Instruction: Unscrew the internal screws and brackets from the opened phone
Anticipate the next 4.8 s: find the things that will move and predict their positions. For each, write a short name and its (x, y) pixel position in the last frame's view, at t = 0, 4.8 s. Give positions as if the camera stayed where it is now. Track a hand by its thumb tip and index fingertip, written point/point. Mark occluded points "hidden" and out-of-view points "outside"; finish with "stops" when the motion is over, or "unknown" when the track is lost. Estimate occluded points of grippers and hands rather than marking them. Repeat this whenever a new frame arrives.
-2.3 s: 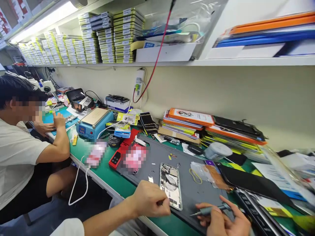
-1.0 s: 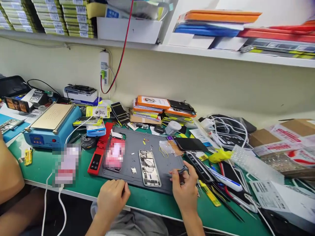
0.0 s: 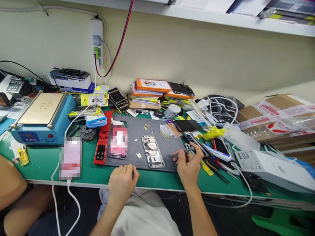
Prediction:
dark precision screwdriver: (183, 152) (195, 156)
left hand: (131, 166)/(131, 176) (144, 161)/(143, 157)
right hand: (179, 150)/(187, 144) (180, 160)/(198, 148)

